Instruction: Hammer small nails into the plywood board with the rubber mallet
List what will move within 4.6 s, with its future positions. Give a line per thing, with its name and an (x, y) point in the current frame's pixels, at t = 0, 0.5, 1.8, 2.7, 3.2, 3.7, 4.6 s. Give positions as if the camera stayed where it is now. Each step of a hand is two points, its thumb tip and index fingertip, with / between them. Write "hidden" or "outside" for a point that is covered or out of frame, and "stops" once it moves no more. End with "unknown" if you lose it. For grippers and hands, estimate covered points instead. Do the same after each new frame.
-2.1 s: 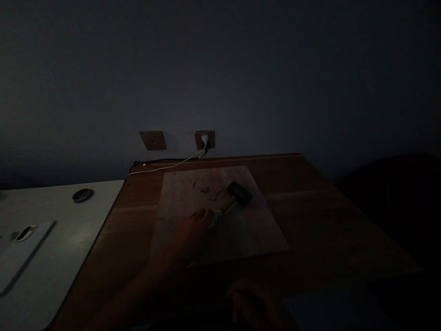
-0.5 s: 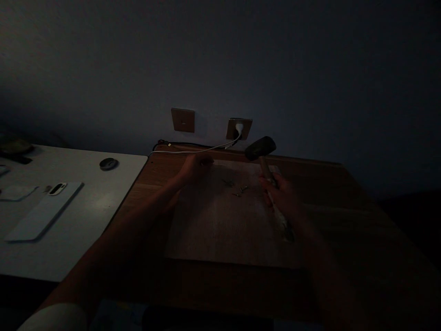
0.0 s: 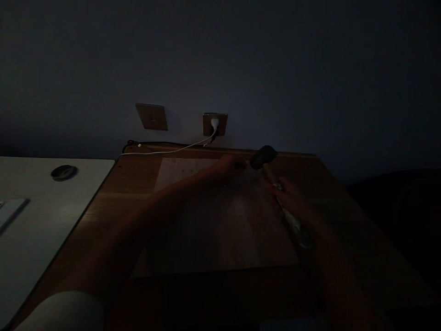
rubber mallet with black head and white grip: (276, 188) (271, 191) (271, 192) (269, 191) (263, 194) (258, 196) (260, 195)
left hand: (240, 171)/(245, 169) (243, 175)/(247, 173) (230, 193)/(230, 184) (230, 170)/(235, 170) (231, 172)/(236, 164) (231, 172)/(236, 159) (220, 199)/(225, 203)
right hand: (263, 184)/(268, 186) (260, 189)/(263, 192) (261, 190)/(259, 191) (260, 189)/(263, 195) (252, 190)/(254, 195) (247, 194)/(246, 195) (249, 192)/(252, 199)

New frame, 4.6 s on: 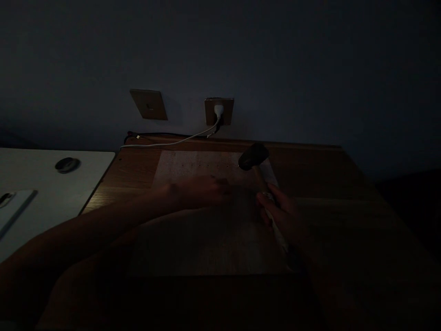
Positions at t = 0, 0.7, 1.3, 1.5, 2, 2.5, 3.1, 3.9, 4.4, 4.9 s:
rubber mallet with black head and white grip: (267, 196) (271, 195) (267, 193) (264, 188) (253, 194) (257, 193) (258, 194) (253, 193) (242, 189) (250, 189)
left hand: (222, 197)/(228, 201) (225, 162)/(231, 162) (224, 167)/(228, 167) (227, 167)/(230, 166) (228, 169)/(234, 152) (212, 180)/(209, 176) (219, 168)/(220, 167) (217, 167)/(221, 162) (217, 166)/(222, 153) (212, 177)/(211, 178)
right hand: (255, 191)/(258, 199) (258, 190)/(262, 198) (255, 190)/(259, 198) (250, 186)/(254, 191) (241, 192)/(240, 190) (245, 190)/(249, 199) (246, 190)/(249, 199) (240, 190)/(244, 196) (231, 188)/(232, 187) (237, 186)/(243, 192)

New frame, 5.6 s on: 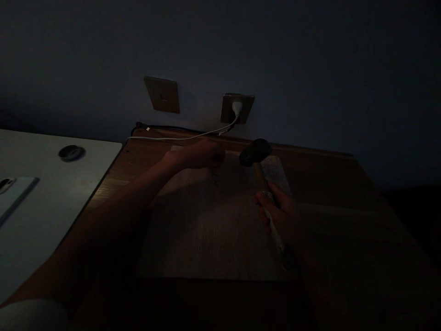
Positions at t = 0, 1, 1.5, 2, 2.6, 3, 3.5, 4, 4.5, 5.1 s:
rubber mallet with black head and white grip: (267, 195) (248, 192) (251, 189) (251, 191) (253, 192) (252, 192) (239, 190) (237, 190) (252, 191) (247, 194)
left hand: (215, 162)/(218, 166) (218, 166)/(223, 156) (209, 172)/(211, 168) (205, 162)/(214, 161) (206, 164)/(210, 163) (206, 164)/(210, 164) (209, 165)/(216, 151) (209, 165)/(214, 150) (216, 183)/(220, 188) (200, 161)/(206, 161)
right hand: (254, 191)/(255, 197) (236, 189)/(234, 186) (238, 186)/(237, 188) (240, 188)/(238, 187) (240, 188)/(239, 185) (241, 189)/(237, 185) (229, 187)/(227, 181) (225, 188)/(224, 185) (239, 189)/(240, 192) (236, 192)/(235, 192)

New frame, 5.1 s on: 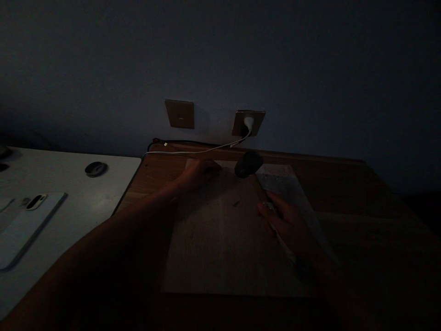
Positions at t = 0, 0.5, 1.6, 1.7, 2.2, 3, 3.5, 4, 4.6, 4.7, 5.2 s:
rubber mallet with black head and white grip: (267, 204) (263, 204) (244, 198) (244, 199) (262, 196) (255, 204) (242, 200) (232, 201) (280, 232) (283, 237) (268, 231)
left hand: (215, 172)/(221, 172) (214, 172)/(220, 171) (216, 176)/(223, 162) (216, 176)/(223, 160) (222, 179)/(227, 172) (205, 173)/(209, 172) (207, 175)/(210, 173) (207, 175)/(210, 162) (207, 175)/(210, 163) (207, 175)/(210, 163) (203, 177)/(203, 163)
right hand: (256, 203)/(253, 203) (254, 202)/(251, 203) (237, 199)/(237, 200) (237, 199)/(237, 201) (253, 193)/(254, 196) (247, 200)/(247, 204) (236, 197)/(237, 200) (226, 198)/(225, 197) (280, 214)/(277, 216) (284, 218)/(280, 224) (254, 234)/(255, 225)

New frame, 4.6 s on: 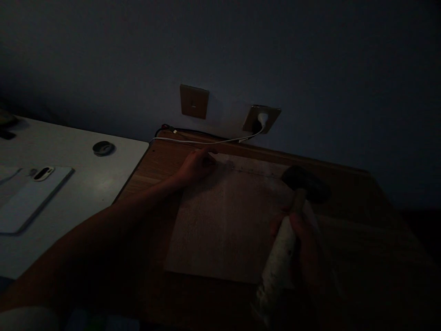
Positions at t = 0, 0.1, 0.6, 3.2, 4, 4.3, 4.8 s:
rubber mallet with black head and white grip: (289, 226) (290, 231) (274, 224) (279, 235) stops
plywood board: (247, 215) (247, 215) (247, 215) (340, 234) (244, 220) stops
left hand: (214, 167)/(217, 155) (214, 167)/(217, 156) (210, 168)/(211, 154) (284, 265)/(285, 241) (179, 225)/(192, 216) (176, 227)/(190, 219) (215, 158)/(220, 154)
right hand: (286, 211)/(280, 213) (289, 215)/(283, 220) (257, 227)/(256, 219) outside/(420, 280) (289, 216)/(292, 199) (290, 214)/(291, 197) (297, 172)/(291, 172)

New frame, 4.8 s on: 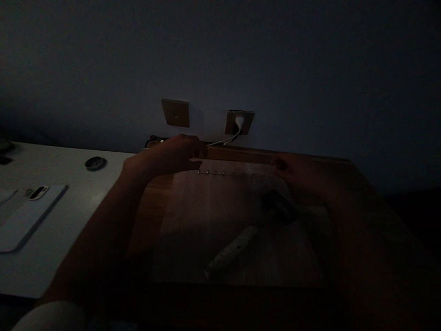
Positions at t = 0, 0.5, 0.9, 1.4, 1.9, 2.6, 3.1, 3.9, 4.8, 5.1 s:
left hand: (197, 162)/(203, 158) (195, 172)/(200, 172) (199, 168)/(206, 169) (205, 172)/(207, 178) (220, 165)/(215, 168) (216, 175)/(218, 174) (216, 172)/(215, 171) (220, 174)/(226, 173) unknown
right hand: (275, 167)/(271, 168) (263, 175)/(269, 183) (259, 175)/(257, 177) (253, 176)/(249, 177) (260, 161)/(260, 159) (245, 176)/(247, 177) (255, 158)/(257, 168) (235, 172)/(236, 175) (229, 169)/(221, 168) (256, 175)/(252, 168)

